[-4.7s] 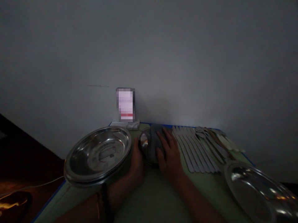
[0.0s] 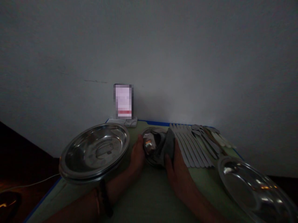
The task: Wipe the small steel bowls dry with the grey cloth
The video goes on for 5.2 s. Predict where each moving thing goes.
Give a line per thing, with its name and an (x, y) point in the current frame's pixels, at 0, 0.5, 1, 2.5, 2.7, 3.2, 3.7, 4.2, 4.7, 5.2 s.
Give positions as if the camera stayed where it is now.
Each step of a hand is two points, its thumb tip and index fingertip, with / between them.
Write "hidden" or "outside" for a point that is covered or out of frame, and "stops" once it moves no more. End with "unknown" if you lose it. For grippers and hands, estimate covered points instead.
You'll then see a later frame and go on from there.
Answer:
grey cloth: (165, 147) (165, 125) (178, 140) (158, 158) (158, 158) (158, 158) (158, 158) (158, 158) (158, 158) (165, 168)
small steel bowl: (156, 146) (160, 149) (165, 144) (201, 148) (195, 147) (201, 156) (209, 166) (265, 207) outside hidden
shallow steel bowl: (256, 190) (256, 190) (256, 190) (256, 190) (250, 193) (267, 182) (201, 156) (255, 193) (271, 201) (273, 202)
left hand: (143, 135)/(148, 140) (141, 134)/(148, 144) (146, 136)/(158, 142) (182, 150)/(176, 141) (179, 145)/(174, 140) (178, 143)/(174, 136) (175, 141)/(184, 144) (245, 196)/(232, 184) (217, 176)/(212, 178) unknown
right hand: (166, 156)/(174, 138) (171, 128)/(166, 132) (181, 141)/(167, 137) (238, 152)/(229, 146) (254, 176)/(248, 166) (255, 151)/(254, 148) (211, 144)/(205, 136) (255, 172)/(250, 167) (235, 158)/(231, 146) (158, 155)/(156, 146)

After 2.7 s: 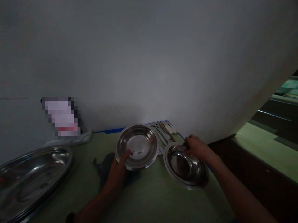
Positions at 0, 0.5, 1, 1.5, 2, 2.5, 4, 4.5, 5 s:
grey cloth: (106, 170) (106, 170) (106, 170) (106, 170) (106, 170) (115, 177) (142, 121) (142, 118) hidden
small steel bowl: (137, 147) (139, 153) (144, 160) (185, 172) (193, 171) hidden hidden hidden hidden
shallow steel bowl: (185, 165) (179, 155) (149, 152) (186, 164) (192, 165) stops
steel bowl with grey label mark: (30, 180) (30, 180) (30, 180) (30, 180) (30, 180) hidden (121, 136) (116, 130) (116, 139)
left hand: (129, 149)/(128, 145) (125, 148)/(127, 141) (122, 147)/(136, 146) (173, 170)/(171, 165) (153, 164)/(153, 167) unknown
right hand: (187, 152)/(184, 146) (173, 136)/(176, 133) (156, 139)/(153, 133) (186, 149)/(185, 147) (171, 144)/(171, 136) (110, 167)/(111, 158) (138, 125)/(139, 123) (138, 121)/(138, 118) unknown

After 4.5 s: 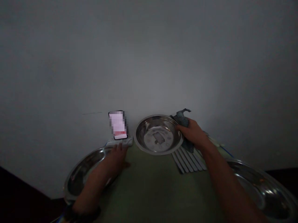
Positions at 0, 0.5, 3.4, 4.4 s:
grey cloth: (183, 125) hidden (154, 158) (156, 162)
steel bowl with grey label mark: (159, 134) (158, 143) (153, 153) (152, 148)
left hand: (125, 166)/(131, 147) (140, 143)/(150, 141) (138, 147)/(145, 147) (144, 148)/(141, 143)

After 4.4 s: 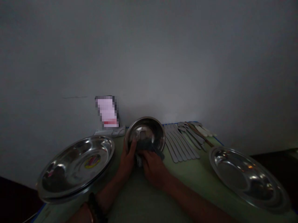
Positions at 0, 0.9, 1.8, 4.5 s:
grey cloth: (149, 153) (146, 149) (151, 144) (151, 146)
right hand: (142, 160)/(135, 153) (142, 160)/(140, 148) (144, 156)/(144, 144) (143, 162)/(140, 146)

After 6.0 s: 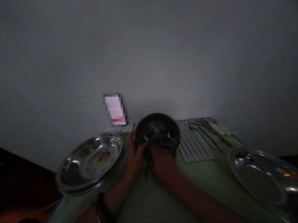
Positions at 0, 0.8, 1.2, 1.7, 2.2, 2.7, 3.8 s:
steel bowl with grey label mark: (157, 134) (163, 134) (160, 134) stops
left hand: (144, 142)/(137, 130) (151, 147)/(140, 134) (149, 147)/(140, 131) (148, 146)/(137, 131) (149, 146)/(135, 132) (148, 147)/(134, 131) (148, 146)/(143, 132)

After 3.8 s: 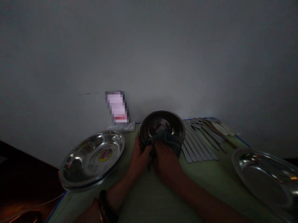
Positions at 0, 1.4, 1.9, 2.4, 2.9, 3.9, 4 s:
grey cloth: (164, 141) (154, 149) (168, 128) (165, 121) (161, 153) (161, 131) (151, 134)
steel bowl with grey label mark: (162, 132) (157, 141) stops
left hand: (150, 145)/(145, 130) (136, 134)/(149, 133) unknown
right hand: (157, 156)/(153, 142) (153, 155)/(143, 154) (166, 140)/(164, 141) (166, 136)/(161, 136) (157, 154)/(155, 148) (158, 128)/(154, 126) (150, 131)/(147, 126)

